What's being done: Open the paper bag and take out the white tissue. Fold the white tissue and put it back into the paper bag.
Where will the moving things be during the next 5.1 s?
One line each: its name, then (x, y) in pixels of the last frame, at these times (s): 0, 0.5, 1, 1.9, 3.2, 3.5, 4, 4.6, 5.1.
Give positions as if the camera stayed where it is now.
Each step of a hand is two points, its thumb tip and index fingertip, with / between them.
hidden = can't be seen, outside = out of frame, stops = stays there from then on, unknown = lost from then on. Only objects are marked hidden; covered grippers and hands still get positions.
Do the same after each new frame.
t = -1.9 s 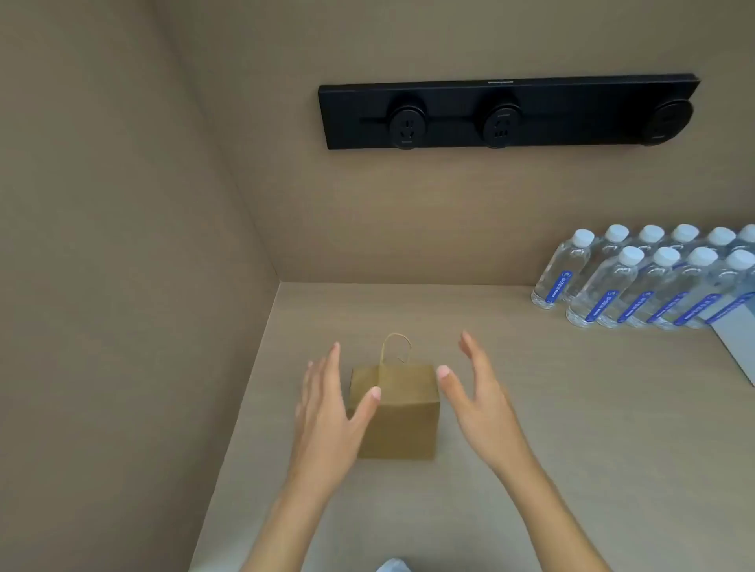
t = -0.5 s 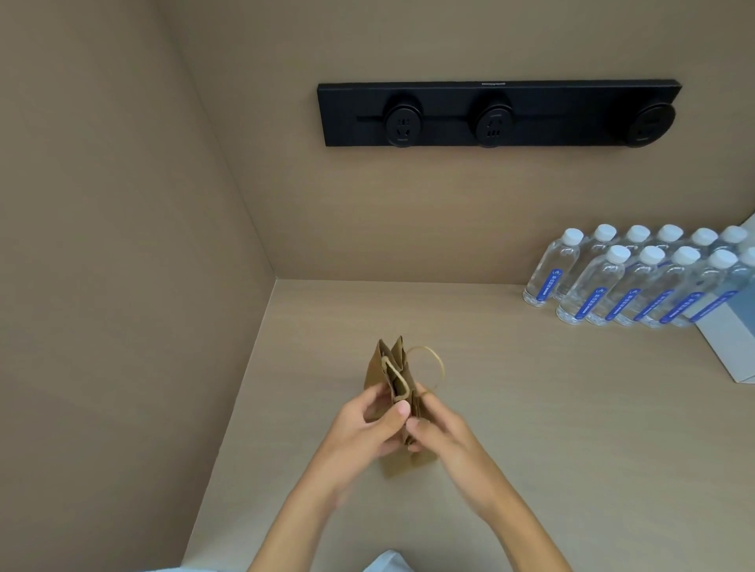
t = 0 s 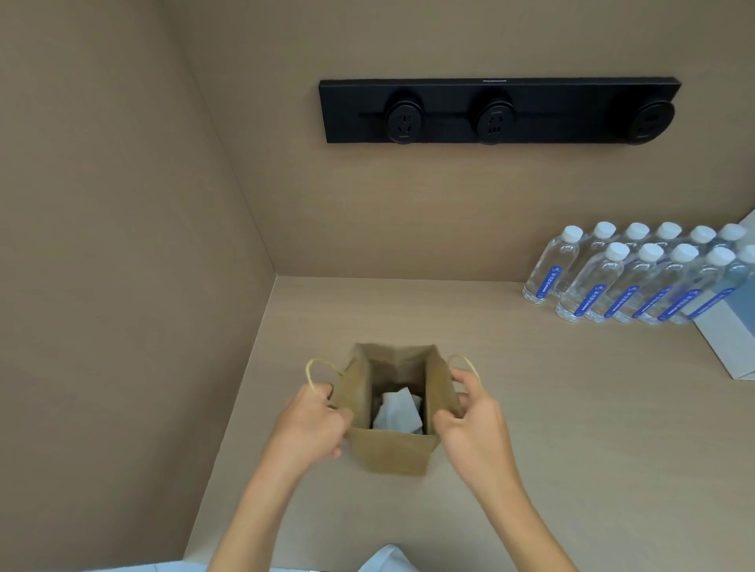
brown paper bag: (395, 413) (404, 420) (432, 420) (456, 467) (432, 426) (469, 470) stops
white tissue: (398, 412) (398, 412) hidden hidden (408, 426) (489, 396) (457, 403) (480, 379) (478, 402)
left hand: (339, 417)/(341, 422) (350, 396)/(352, 400) (401, 398)/(397, 384) (386, 471)/(411, 398) (383, 420)/(397, 374) (361, 424)/(384, 356) (453, 347)/(466, 337) (458, 390)/(459, 344) (489, 407)/(481, 360)
right hand: (445, 419)/(433, 379) (479, 404)/(427, 380) (422, 443)/(407, 437) (415, 474)/(428, 486) (425, 424)/(437, 433) (508, 372)/(538, 390) (488, 398)/(494, 334) (512, 376)/(518, 339) (511, 378)/(530, 385)

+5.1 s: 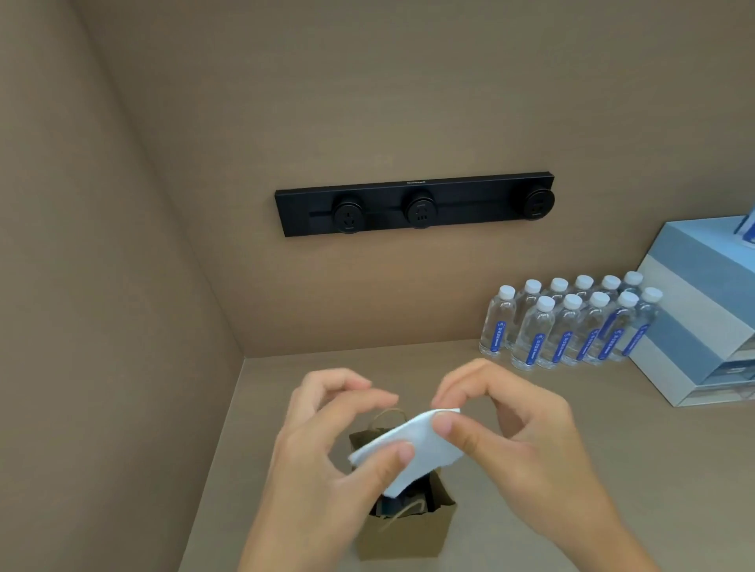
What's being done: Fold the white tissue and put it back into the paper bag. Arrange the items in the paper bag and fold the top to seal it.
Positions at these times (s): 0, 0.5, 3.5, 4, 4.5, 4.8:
brown paper bag: (403, 505) (403, 505) (387, 475) (393, 478) (394, 477) (407, 483)
white tissue: (409, 448) (410, 430) hidden hidden hidden hidden
left hand: (413, 449)/(406, 411) (378, 407)/(382, 405) (360, 508)/(351, 449) (358, 498)/(350, 442) (362, 492)/(357, 442) (368, 479)/(372, 440)
right hand: (432, 423)/(443, 426) (423, 422)/(405, 404) (425, 490)/(414, 487) (409, 507)/(411, 505) (421, 488)/(421, 485) (430, 465)/(431, 465)

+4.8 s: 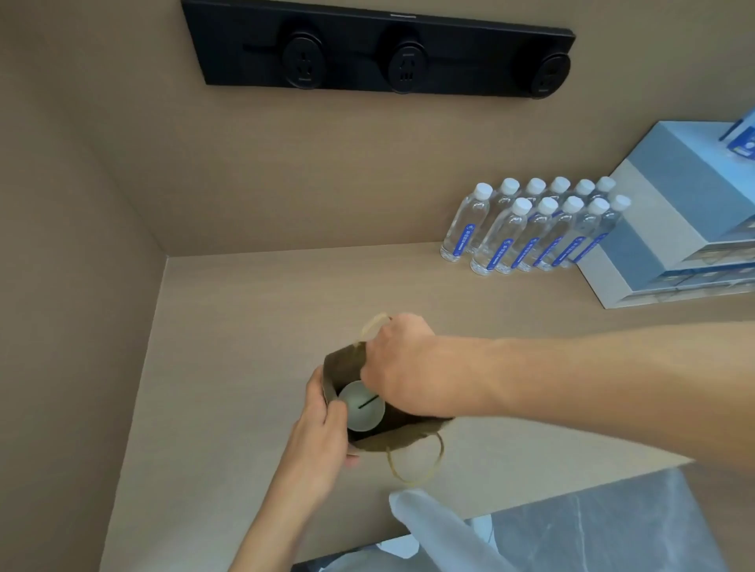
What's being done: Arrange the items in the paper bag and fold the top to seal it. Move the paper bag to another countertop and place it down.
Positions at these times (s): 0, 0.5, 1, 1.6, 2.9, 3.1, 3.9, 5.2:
brown paper bag: (383, 401) (378, 397) (386, 398) (384, 405) (415, 418) (527, 449) outside outside
left hand: (336, 395)/(338, 353) (337, 386)/(338, 357) (328, 367)/(319, 343) (325, 359)/(351, 354) (381, 393)/(388, 407) (488, 413)/(510, 424) outside outside
right hand: (404, 378)/(408, 380) (390, 399)/(391, 404) (405, 355)/(439, 379) (430, 343)/(406, 353) (454, 405)/(447, 402) (574, 450)/(576, 441) outside outside

